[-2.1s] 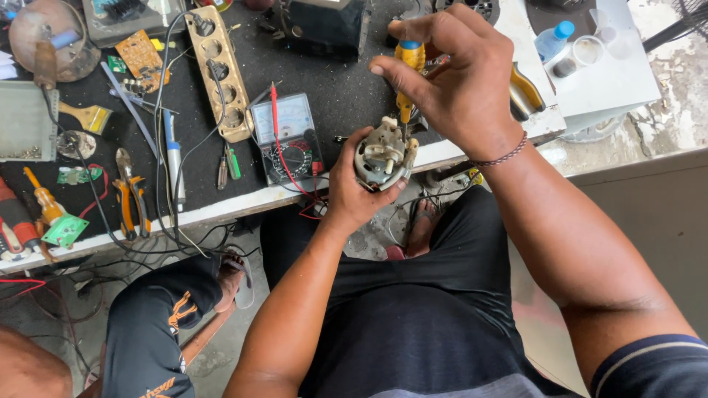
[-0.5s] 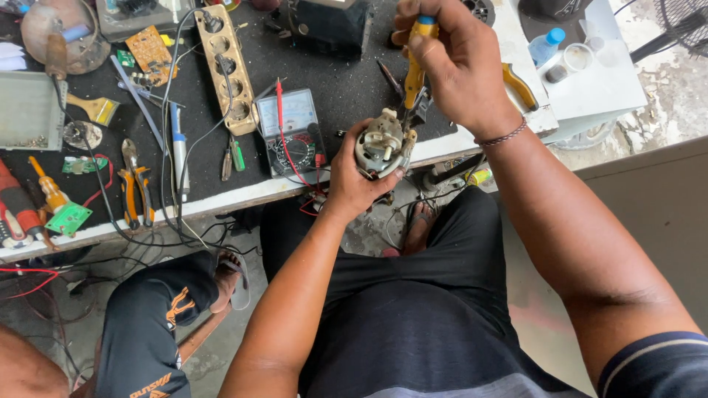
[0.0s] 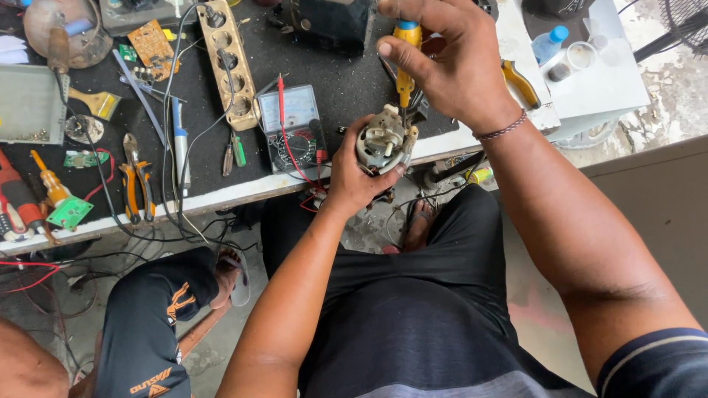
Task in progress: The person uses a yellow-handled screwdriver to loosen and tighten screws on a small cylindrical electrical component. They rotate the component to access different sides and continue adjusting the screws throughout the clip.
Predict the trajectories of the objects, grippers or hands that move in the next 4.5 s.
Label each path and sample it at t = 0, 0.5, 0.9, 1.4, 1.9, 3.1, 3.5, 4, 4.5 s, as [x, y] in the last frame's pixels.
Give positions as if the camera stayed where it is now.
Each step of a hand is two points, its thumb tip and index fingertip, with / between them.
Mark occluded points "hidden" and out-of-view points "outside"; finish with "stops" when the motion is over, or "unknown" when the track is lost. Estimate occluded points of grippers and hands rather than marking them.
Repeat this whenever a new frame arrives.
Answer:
yellow screwdriver with blue cap: [406, 66] [407, 65] [406, 59] [414, 60] [435, 121] [442, 135] [419, 119] [423, 100] [459, 55]
left hand: [399, 168]/[374, 121] [399, 168]/[373, 122] [399, 168]/[373, 121] [400, 168]/[374, 121] [405, 169]/[371, 118] [407, 172]/[375, 119] [411, 177]/[380, 120] [405, 174]/[378, 122] [404, 172]/[380, 126]
right hand: [377, 41]/[383, 13] [377, 48]/[390, 18] [393, 40]/[394, 1] [398, 38]/[401, 5] [423, 135]/[404, 115] [413, 158]/[407, 131] [386, 139]/[392, 110] [393, 128]/[396, 92] [453, 30]/[475, 1]

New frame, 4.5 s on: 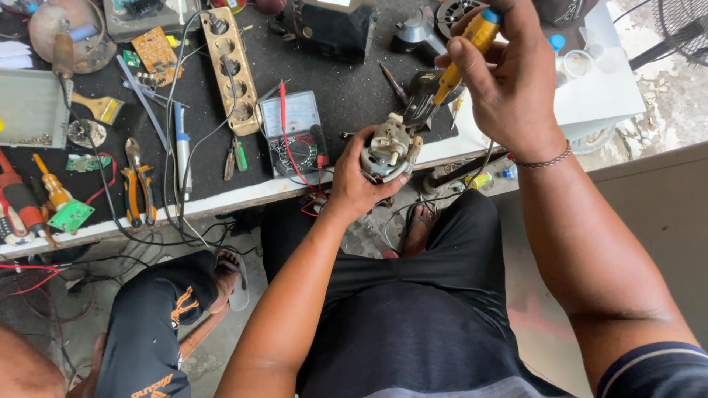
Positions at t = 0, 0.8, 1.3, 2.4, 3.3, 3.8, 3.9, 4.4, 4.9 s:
yellow screwdriver with blue cap: [459, 64] [448, 74] [433, 71] [432, 129] [432, 130] [445, 132] [447, 136] [481, 108] [409, 110]
right hand: [453, 40]/[475, 12] [440, 55]/[455, 16] [429, 55]/[434, 20] [412, 144]/[414, 135] [411, 144]/[412, 134] [426, 146]/[426, 138] [422, 152]/[422, 145] [478, 63]/[484, 53] [407, 68]/[414, 63]

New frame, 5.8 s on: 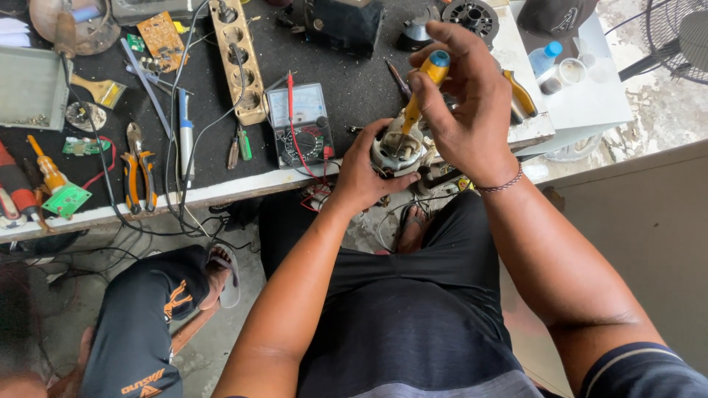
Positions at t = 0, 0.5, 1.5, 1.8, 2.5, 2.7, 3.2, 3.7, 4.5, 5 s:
yellow screwdriver with blue cap: [421, 94] [415, 97] [417, 92] [430, 85] [432, 65] [433, 64] [438, 69] [438, 72] [445, 74] [447, 77]
grey gearbox with white plastic knob: [403, 136] [403, 136] [402, 136] [406, 136] [416, 138] stops
right hand: [416, 74]/[431, 30] [394, 92]/[408, 45] [404, 82]/[420, 39] [427, 66]/[449, 19] [434, 42]/[452, 5] [439, 41]/[455, 6] [441, 48]/[464, 13] [438, 44]/[460, 14] [450, 50]/[475, 21] [442, 56]/[475, 29]

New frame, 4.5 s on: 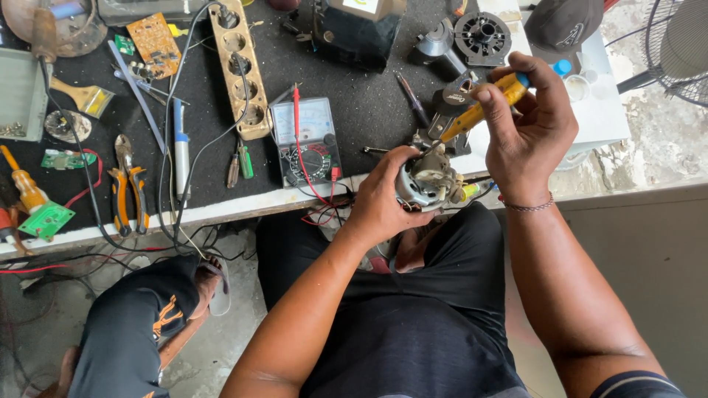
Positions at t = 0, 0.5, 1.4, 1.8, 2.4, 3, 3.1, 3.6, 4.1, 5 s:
yellow screwdriver with blue cap: [476, 113] [478, 116] [467, 108] [467, 112] [469, 116] [480, 112] [493, 108] [466, 167] [463, 162] [537, 154]
right hand: [484, 89]/[513, 60] [475, 94]/[513, 69] [483, 95]/[497, 50] [487, 94]/[481, 66] [474, 96]/[491, 55] [507, 94]/[512, 55] [526, 89]/[533, 49] [423, 191]/[432, 136] [427, 184]/[428, 138] [608, 100]/[577, 108]

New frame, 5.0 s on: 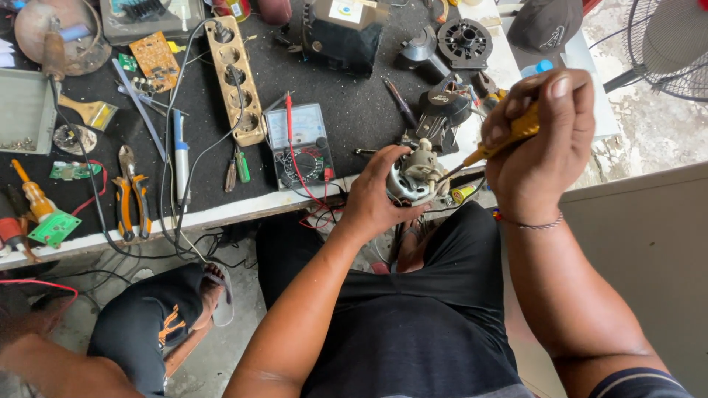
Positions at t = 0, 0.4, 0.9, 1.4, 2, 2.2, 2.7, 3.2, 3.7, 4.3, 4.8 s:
yellow screwdriver with blue cap: [503, 138] [473, 142] [476, 142] [477, 145] [475, 147] [469, 148] [470, 141] [464, 141] [470, 141] [476, 153] [446, 154]
right hand: [559, 84]/[535, 94] [516, 95]/[496, 102] [518, 100]/[499, 104] [524, 103]/[502, 106] [504, 118]/[497, 98] [479, 122]/[510, 81] [494, 125]/[493, 91] [468, 131]/[489, 90] [493, 129]/[494, 96] [432, 160]/[440, 108] [413, 172]/[413, 143]

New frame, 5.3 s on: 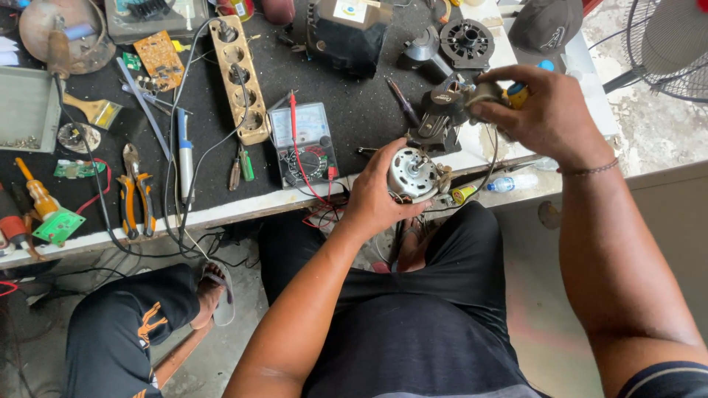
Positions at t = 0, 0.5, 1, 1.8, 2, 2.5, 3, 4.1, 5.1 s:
yellow screwdriver with blue cap: [518, 96] [496, 6] outside [482, 158] [465, 194] [472, 202] [470, 213] [476, 205] [460, 213]
cylindrical metal motor: [414, 175] [413, 172] [415, 169] [416, 171] [419, 177] [428, 182] [428, 183] [433, 170] [411, 195]
grey gearbox with white plastic knob: [482, 98] [471, 12] [427, 5] [425, 18] [425, 18] [425, 18] [425, 18] [425, 18] hidden
left hand: [427, 203]/[404, 141] [427, 202]/[404, 139] [428, 200]/[405, 137] [429, 203]/[404, 136] [429, 212]/[404, 135] [447, 221]/[396, 146] [446, 204]/[403, 159] [437, 184]/[410, 139] [427, 231]/[401, 162]
right hand: [473, 111]/[480, 87] [466, 23]/outside [431, 11]/outside [449, 175]/[442, 134] [426, 209]/[441, 151] [430, 208]/[449, 158] [434, 212]/[453, 163] [438, 200]/[451, 156] [425, 220]/[435, 174]

